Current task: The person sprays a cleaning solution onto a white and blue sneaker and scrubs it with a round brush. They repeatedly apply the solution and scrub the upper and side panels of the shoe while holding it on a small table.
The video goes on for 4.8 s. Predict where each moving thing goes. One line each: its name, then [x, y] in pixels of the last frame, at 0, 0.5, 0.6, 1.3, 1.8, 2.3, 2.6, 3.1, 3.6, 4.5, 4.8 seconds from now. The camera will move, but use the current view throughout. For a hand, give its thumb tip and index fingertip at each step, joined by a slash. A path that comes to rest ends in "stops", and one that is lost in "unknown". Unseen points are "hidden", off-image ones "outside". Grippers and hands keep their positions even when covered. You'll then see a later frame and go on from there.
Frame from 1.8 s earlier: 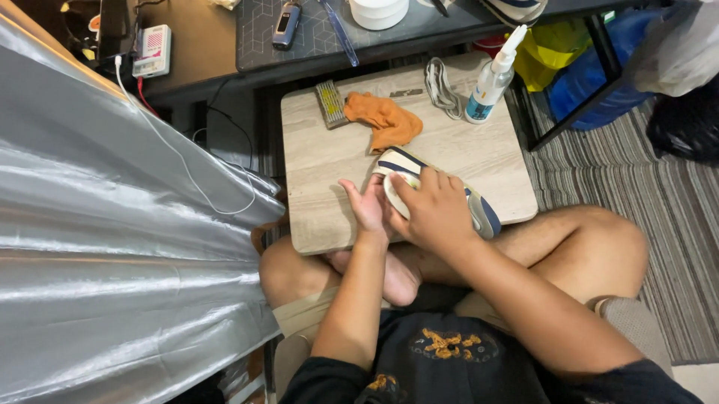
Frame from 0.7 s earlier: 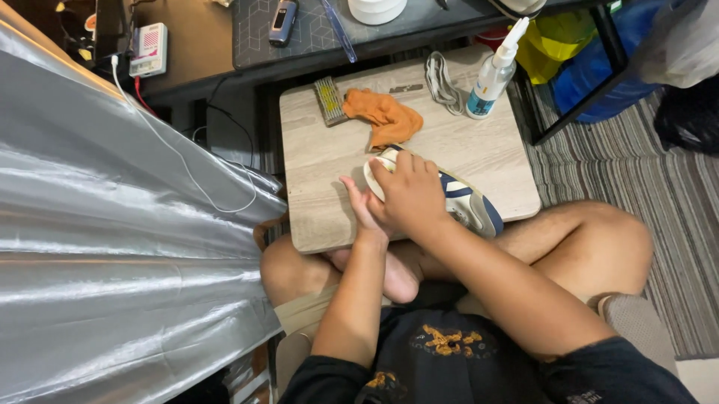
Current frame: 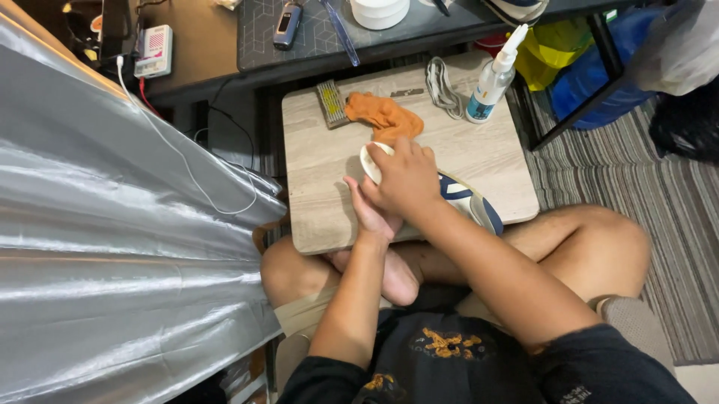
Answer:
round white scrub brush: [377, 162] [385, 179] [392, 188] [406, 205] [391, 174] [389, 188] [406, 210] [372, 166] [404, 203] [406, 205] [396, 184]
left hand: [346, 174]/[387, 156] [344, 179]/[390, 161] [344, 177]/[391, 161] [339, 173]/[396, 169] [346, 178]/[394, 165] [345, 173]/[392, 160] [340, 173]/[396, 165] [343, 176]/[388, 162] [340, 174]/[395, 167] stops
right hand: [360, 176]/[369, 146] [372, 196]/[378, 164] [378, 205]/[386, 174] [394, 219]/[402, 192] [375, 190]/[385, 159] [376, 203]/[383, 174] [390, 224]/[402, 197] [357, 183]/[363, 152] [390, 216]/[399, 190] [392, 218]/[401, 192] [383, 198]/[391, 169]

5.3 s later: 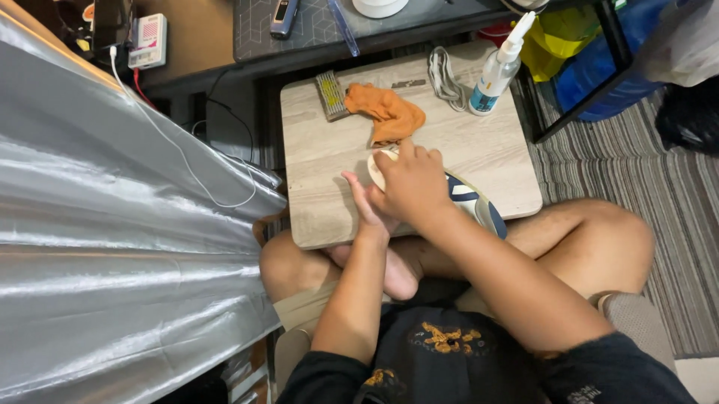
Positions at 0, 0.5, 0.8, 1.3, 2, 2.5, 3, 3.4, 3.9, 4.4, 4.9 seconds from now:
white and blue sneaker: [455, 192] [458, 192] [455, 188] [439, 180] [459, 192] [458, 194] [444, 192] [445, 191] [440, 187] [445, 186] [455, 192]
round white scrub brush: [384, 168] [385, 167] [378, 158] [411, 200] [383, 163] [388, 178] [405, 193] [405, 194] [417, 215] [405, 186] [388, 176]
left hand: [343, 175]/[393, 154] [347, 173]/[397, 152] [347, 173]/[392, 148] [343, 173]/[400, 157] [346, 171]/[396, 150] [346, 175]/[393, 154] [345, 166]/[398, 174] [349, 168]/[396, 177] [343, 162]/[402, 159] [355, 165]/[402, 165] [352, 164]/[399, 157]
right hand: [371, 186]/[378, 157] [374, 187]/[379, 157] [365, 176]/[370, 146] [397, 213]/[406, 186] [368, 180]/[377, 150] [375, 196]/[382, 164] [391, 208]/[401, 175] [392, 209]/[401, 176] [404, 229]/[413, 198] [390, 200]/[400, 168] [372, 195]/[381, 159]

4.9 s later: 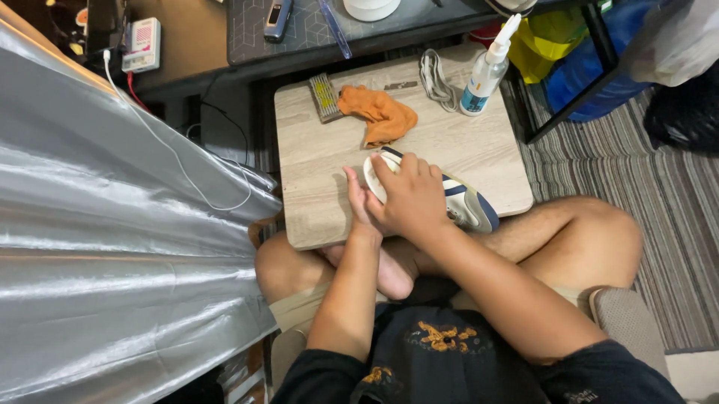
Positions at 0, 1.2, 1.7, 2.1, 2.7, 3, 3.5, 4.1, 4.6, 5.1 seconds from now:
white and blue sneaker: [447, 191] [431, 186] [450, 196] [438, 193] [433, 186] [442, 193] [448, 199] [440, 187] [440, 187] [443, 194]
round white scrub brush: [381, 175] [397, 203] [384, 180] [362, 166] [399, 202] [372, 163] [376, 177] [411, 210] [410, 206] [371, 164]
left hand: [345, 165]/[392, 157] [341, 168]/[395, 154] [346, 169]/[392, 155] [339, 167]/[390, 154] [338, 172]/[397, 158] [341, 176]/[391, 161] [342, 173]/[392, 159] [347, 173]/[409, 161] [350, 168]/[411, 162] [345, 169]/[396, 157]
right hand: [365, 194]/[373, 158] [383, 217]/[393, 186] [370, 198]/[378, 164] [348, 185]/[354, 149] [384, 216]/[394, 185] [359, 180]/[368, 149] [364, 194]/[369, 157] [398, 227]/[406, 194] [395, 221]/[406, 189] [354, 180]/[363, 150]

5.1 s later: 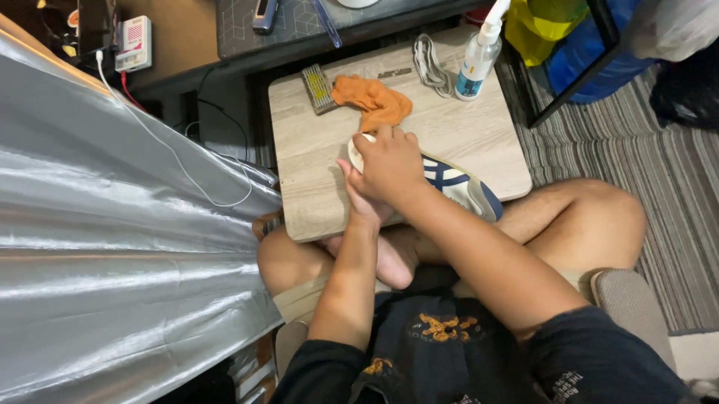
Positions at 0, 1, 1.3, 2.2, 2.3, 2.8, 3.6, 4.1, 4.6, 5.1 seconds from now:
white and blue sneaker: [439, 181] [441, 175] [441, 181] [437, 170] [440, 172] [421, 165] [422, 159] [424, 160] [422, 160] [392, 156]
round white scrub brush: [364, 153] [364, 153] [367, 166] [357, 150] [363, 159] [409, 194] [395, 191] [465, 199] [429, 194] [384, 158]
left hand: [339, 159]/[390, 145] [335, 162]/[384, 144] [334, 163]/[383, 144] [332, 163]/[380, 146] [329, 162]/[377, 145] [330, 161]/[392, 138] [327, 160]/[385, 152] [376, 164]/[384, 165] [395, 166]/[396, 162] [335, 163]/[391, 144]
right hand: [348, 170]/[356, 139] [351, 172]/[356, 138] [357, 185]/[359, 148] [342, 171]/[347, 138] [352, 182]/[352, 145] [395, 212]/[399, 179] [384, 206]/[384, 177] [468, 207]/[484, 165] [413, 208]/[426, 174] [382, 177]/[376, 141]

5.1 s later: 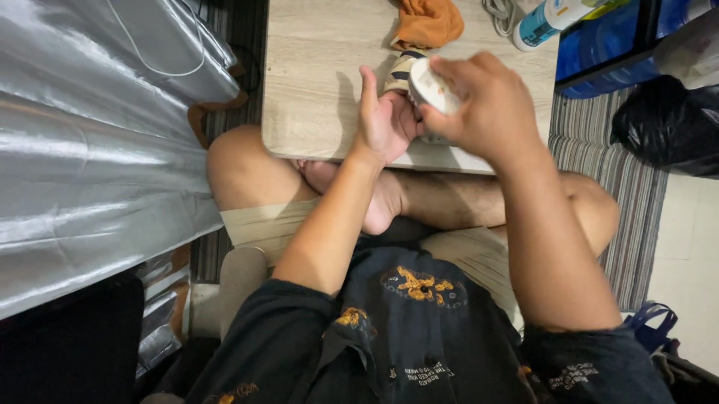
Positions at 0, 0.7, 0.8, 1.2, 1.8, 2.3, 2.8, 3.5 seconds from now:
white and blue sneaker: [433, 88] [440, 88] [446, 96] [444, 101] [452, 101] [477, 112] [459, 101] [483, 118]
round white scrub brush: [436, 88] [444, 122] [458, 145] [420, 93] [440, 132] [405, 80] [436, 126] [397, 63]
left hand: [360, 70]/[435, 73] [347, 76]/[431, 74] [352, 72]/[431, 67] [362, 71]/[432, 69] [343, 73]/[432, 69] [354, 73]/[421, 61] [345, 77]/[435, 79] [357, 73]/[410, 58]
right hand: [425, 112]/[434, 61] [440, 146]/[443, 101] [449, 168]/[458, 124] [406, 116]/[419, 71] [425, 152]/[441, 112] [386, 105]/[401, 56] [422, 145]/[438, 106] [377, 86]/[393, 38]

